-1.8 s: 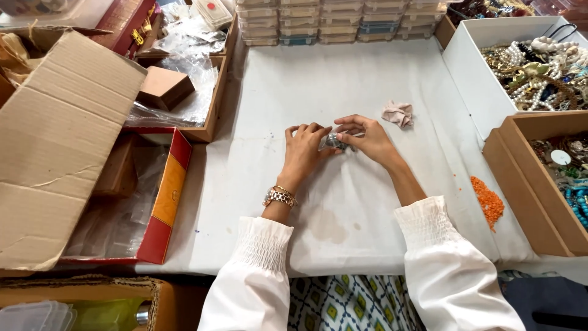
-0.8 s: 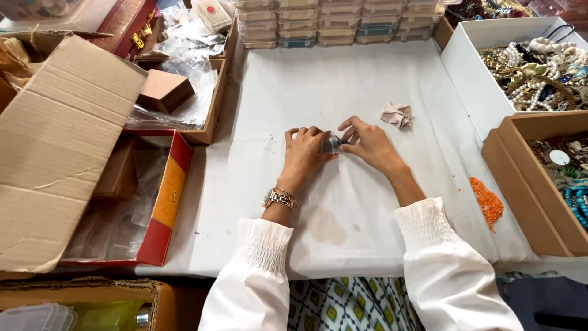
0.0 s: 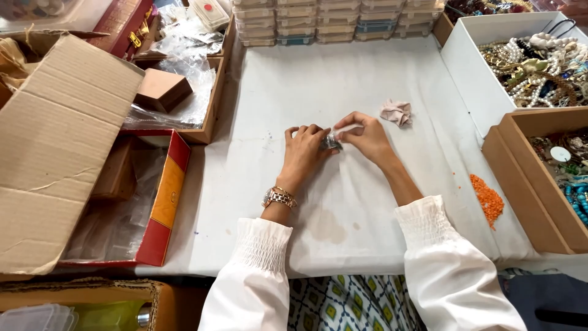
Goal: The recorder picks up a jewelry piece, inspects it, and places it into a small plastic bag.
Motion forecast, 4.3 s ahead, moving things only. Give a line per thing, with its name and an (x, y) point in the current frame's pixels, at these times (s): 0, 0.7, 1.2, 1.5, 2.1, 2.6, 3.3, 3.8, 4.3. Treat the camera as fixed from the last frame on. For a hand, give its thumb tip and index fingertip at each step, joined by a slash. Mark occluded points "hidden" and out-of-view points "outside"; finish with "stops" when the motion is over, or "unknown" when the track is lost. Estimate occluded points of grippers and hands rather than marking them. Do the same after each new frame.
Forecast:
small clear plastic bag: (330, 141) (330, 140) (329, 140) (329, 140) (332, 133) (350, 125) (346, 139) (340, 139) (336, 125)
dark silver jewelry piece: (331, 143) (331, 140) (329, 141) (329, 140) (330, 134) (348, 126) (346, 141) (340, 146) (337, 132)
left hand: (336, 151)/(330, 131) (334, 150)/(328, 131) (337, 150)/(331, 130) (336, 148)/(330, 128) (343, 150)/(323, 107) (333, 128)/(314, 101) (315, 114)/(311, 107) (337, 130)/(338, 127) (330, 121)/(320, 114)
right hand: (339, 136)/(338, 128) (342, 143)/(340, 135) (339, 135)/(341, 121) (347, 119)/(351, 117) (341, 128)/(344, 125) (366, 117)/(365, 115) (356, 125)/(357, 124) (347, 126)/(344, 123) (351, 119)/(352, 109)

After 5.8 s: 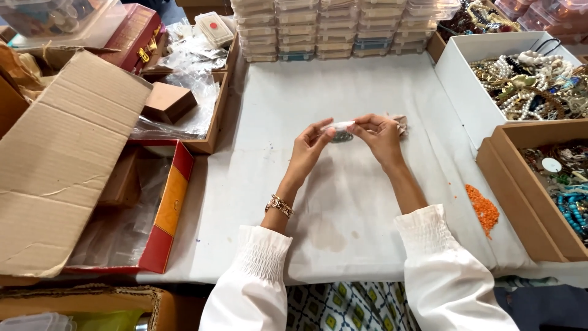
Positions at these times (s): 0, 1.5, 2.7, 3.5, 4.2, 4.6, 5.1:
right hand: (354, 123)/(354, 119) (346, 128)/(344, 126) (353, 134)/(343, 131) (343, 134)/(342, 122) (349, 125)/(345, 123) (356, 117)/(345, 121) (345, 127)/(342, 128)

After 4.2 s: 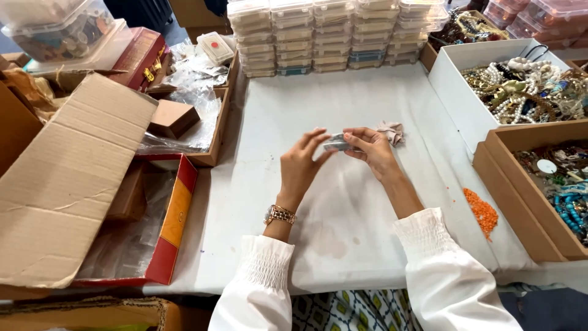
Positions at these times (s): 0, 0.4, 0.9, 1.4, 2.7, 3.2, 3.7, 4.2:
left hand: (332, 147)/(326, 134) (332, 147)/(331, 139) (324, 139)/(322, 138) (322, 137)/(320, 139) (216, 15)/outside (70, 56)/(65, 54) (55, 70)/(32, 47) (45, 45)/(33, 35)
right hand: (348, 134)/(345, 133) (354, 126)/(344, 130) (344, 136)/(341, 137) (345, 136)/(342, 137) (332, 136)/(329, 130) (327, 147)/(324, 142) (334, 148)/(331, 143) (331, 151)/(328, 144)

